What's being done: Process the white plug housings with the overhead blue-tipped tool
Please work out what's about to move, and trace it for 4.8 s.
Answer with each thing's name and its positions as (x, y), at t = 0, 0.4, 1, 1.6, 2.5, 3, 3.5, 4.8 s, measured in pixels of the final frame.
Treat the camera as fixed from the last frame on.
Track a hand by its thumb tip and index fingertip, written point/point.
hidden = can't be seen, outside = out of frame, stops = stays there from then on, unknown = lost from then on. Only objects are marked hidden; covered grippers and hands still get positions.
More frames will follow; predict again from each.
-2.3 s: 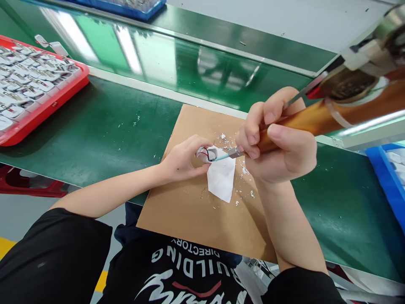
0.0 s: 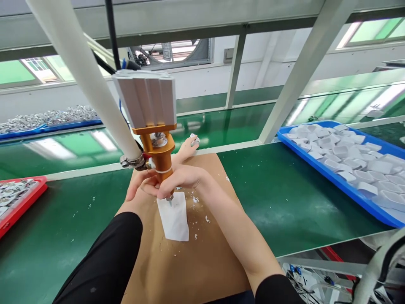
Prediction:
orange overhead tool with blue tip: (163, 160) (168, 154) (158, 142) (136, 162) (141, 163) (143, 162) (146, 161) (156, 150)
white plug housing with wires: (194, 140) (176, 167) (155, 199) (150, 202) stops
left hand: (167, 174)/(177, 174) (162, 186)/(164, 177) (156, 204)/(159, 191) (155, 205)/(153, 196) (154, 206)/(150, 197) (152, 207)/(148, 193) (152, 208)/(147, 192) (154, 207)/(150, 192)
right hand: (160, 197)/(133, 201) (160, 194)/(140, 192) (136, 165)/(139, 164) (113, 174)/(132, 180) (117, 180)/(136, 176) (121, 178)/(133, 181) (123, 177)/(141, 175) (128, 173)/(144, 175)

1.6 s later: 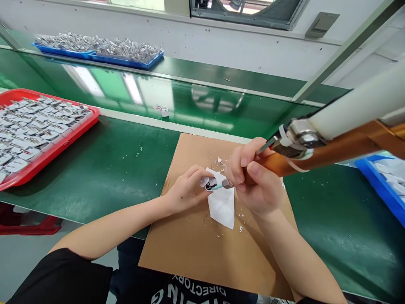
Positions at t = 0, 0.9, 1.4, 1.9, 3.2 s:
orange overhead tool with blue tip: (297, 158) (298, 160) (298, 159) (297, 158) (308, 146)
right hand: (245, 157)/(248, 170) (240, 165)/(254, 167) (240, 163)/(249, 171) (242, 162)/(257, 167) (242, 158)/(255, 167)

